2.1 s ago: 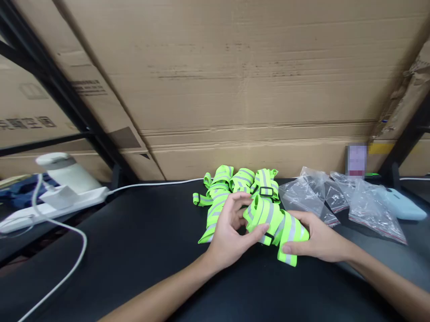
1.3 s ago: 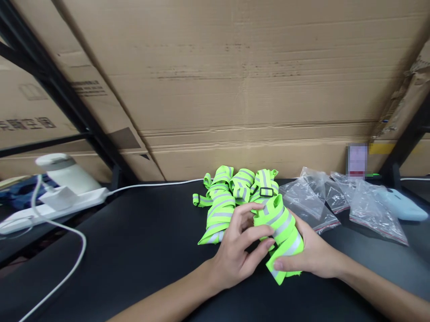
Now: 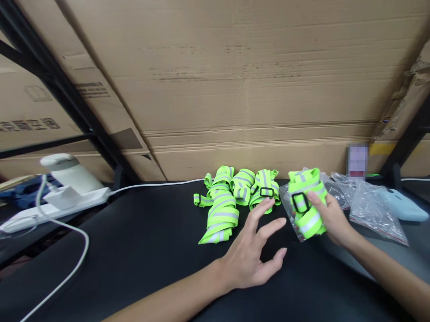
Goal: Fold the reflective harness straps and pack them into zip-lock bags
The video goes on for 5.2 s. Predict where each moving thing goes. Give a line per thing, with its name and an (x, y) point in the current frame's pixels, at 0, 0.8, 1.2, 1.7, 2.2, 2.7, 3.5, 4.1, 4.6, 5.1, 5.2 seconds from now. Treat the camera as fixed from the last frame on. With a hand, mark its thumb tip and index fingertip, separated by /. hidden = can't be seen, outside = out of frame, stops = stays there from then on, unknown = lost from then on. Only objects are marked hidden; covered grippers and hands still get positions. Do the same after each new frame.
neon green reflective harness strap: (308, 202) (318, 194) (306, 222) (314, 200) (340, 184) (312, 213) (297, 226) (298, 228) (302, 220) (303, 208) (303, 208)
clear zip-lock bag: (291, 207) (297, 215) (285, 214) (294, 213) (301, 195) (267, 166) (271, 174) (273, 175) (271, 170) (275, 164) (276, 164)
left hand: (280, 248)/(285, 222) (289, 232)/(292, 234) (279, 223)/(284, 225) (282, 227)/(294, 226) (275, 213)/(283, 192) (269, 205)/(276, 185) (266, 207)/(280, 193) (265, 213)/(283, 192) (271, 215)/(287, 196) (277, 222)/(294, 203) (277, 225)/(296, 206)
right hand: (305, 191)/(298, 190) (318, 184)/(312, 190) (304, 215)/(294, 212) (312, 190)/(306, 195) (350, 169)/(324, 172) (312, 199)/(301, 209) (291, 217)/(282, 199) (289, 220)/(279, 209) (293, 205)/(287, 200) (299, 197)/(300, 186) (299, 198)/(296, 188)

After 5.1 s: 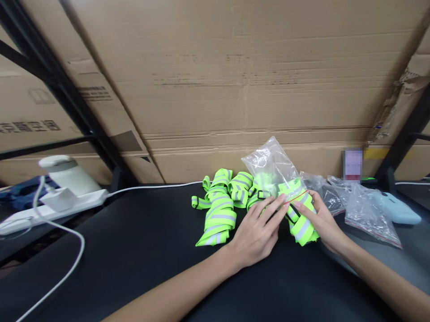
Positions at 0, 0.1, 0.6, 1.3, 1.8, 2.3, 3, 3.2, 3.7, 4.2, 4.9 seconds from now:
neon green reflective harness strap: (300, 211) (299, 211) (295, 211) (294, 215) (290, 213) (284, 209) (285, 210) (286, 209) (281, 207) (282, 201) (278, 199)
clear zip-lock bag: (273, 167) (273, 167) (285, 176) (284, 182) (284, 185) (283, 186) (284, 186) (284, 186) (283, 192) (282, 186) (276, 189)
left hand: (274, 225)/(290, 206) (274, 227)/(292, 208) (298, 254)/(298, 215) (303, 277)/(301, 214) (286, 237)/(294, 210) (277, 224)/(280, 199) (294, 244)/(288, 205) (294, 238)/(286, 204) (292, 235)/(284, 207) (292, 233)/(289, 215) (285, 228)/(289, 212)
right hand: (295, 200)/(297, 190) (295, 202)/(293, 192) (295, 203)/(292, 196) (294, 205)/(292, 200) (292, 204)/(291, 202) (293, 207)/(291, 189) (287, 215)/(293, 186) (287, 215)/(296, 183) (284, 217)/(291, 208) (287, 212)/(293, 191) (282, 226)/(280, 202)

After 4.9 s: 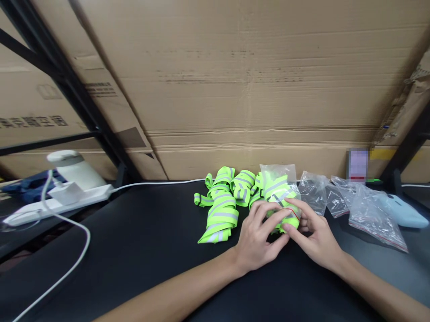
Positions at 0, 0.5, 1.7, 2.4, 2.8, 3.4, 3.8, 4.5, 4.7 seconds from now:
neon green reflective harness strap: (281, 199) (281, 197) (288, 198) (289, 202) stops
clear zip-lock bag: (279, 188) (279, 185) (289, 197) (290, 204) stops
left hand: (288, 228)/(292, 212) (287, 227)/(296, 216) (283, 221)/(275, 206) (276, 215)/(284, 206) (275, 217)/(284, 209) (278, 220)/(289, 213) (281, 222)/(290, 214) (280, 223)/(292, 217) (278, 221)/(285, 214)
right hand: (285, 226)/(283, 201) (290, 215)/(287, 202) (292, 211)/(296, 198) (293, 207)/(293, 204) (295, 210)/(296, 203) (293, 216)/(299, 207) (286, 219)/(301, 205) (289, 217)/(301, 207) (297, 218)/(299, 203)

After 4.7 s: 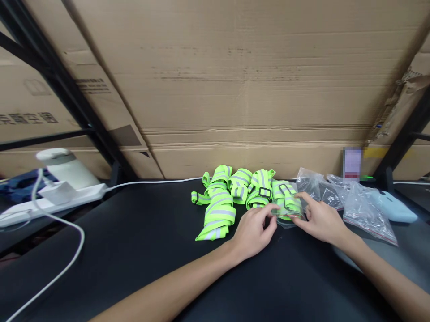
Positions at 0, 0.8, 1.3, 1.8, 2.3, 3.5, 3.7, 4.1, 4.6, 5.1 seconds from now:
left hand: (275, 217)/(282, 211) (273, 215)/(278, 211) (272, 220)/(275, 220) (270, 215)/(278, 213) (275, 214)/(278, 217) (266, 207)/(271, 206) (265, 206)/(269, 206) (267, 209)/(270, 205) (266, 207)/(270, 207) (267, 210)/(272, 209)
right hand: (293, 215)/(295, 200) (301, 214)/(303, 212) (302, 219)/(305, 223) (306, 219)/(302, 217) (307, 207)/(307, 212) (308, 206)/(307, 206) (306, 206)/(306, 205) (305, 207)/(301, 206) (303, 208)/(299, 209) (301, 210)/(296, 211)

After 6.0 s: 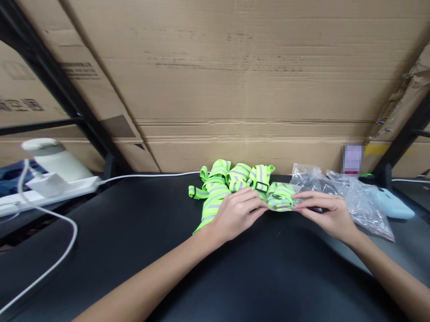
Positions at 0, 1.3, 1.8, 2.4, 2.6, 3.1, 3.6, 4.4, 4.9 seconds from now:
left hand: (268, 206)/(267, 209) (271, 211)/(273, 213) (272, 212)/(276, 212) (274, 215)/(281, 214) stops
right hand: (300, 208)/(294, 209) (296, 214)/(289, 212) (297, 211)/(291, 213) (291, 218)/(288, 217) (292, 216)/(287, 217) (292, 215)/(289, 216) (291, 217)/(286, 218) stops

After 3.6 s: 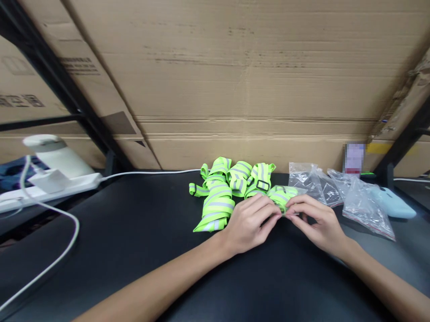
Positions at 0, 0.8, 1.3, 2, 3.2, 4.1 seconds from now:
left hand: (279, 215)/(280, 217) (279, 217)/(280, 216) (277, 214)/(279, 214) (276, 212)/(279, 214) (276, 211)/(277, 213) (273, 209)/(274, 210)

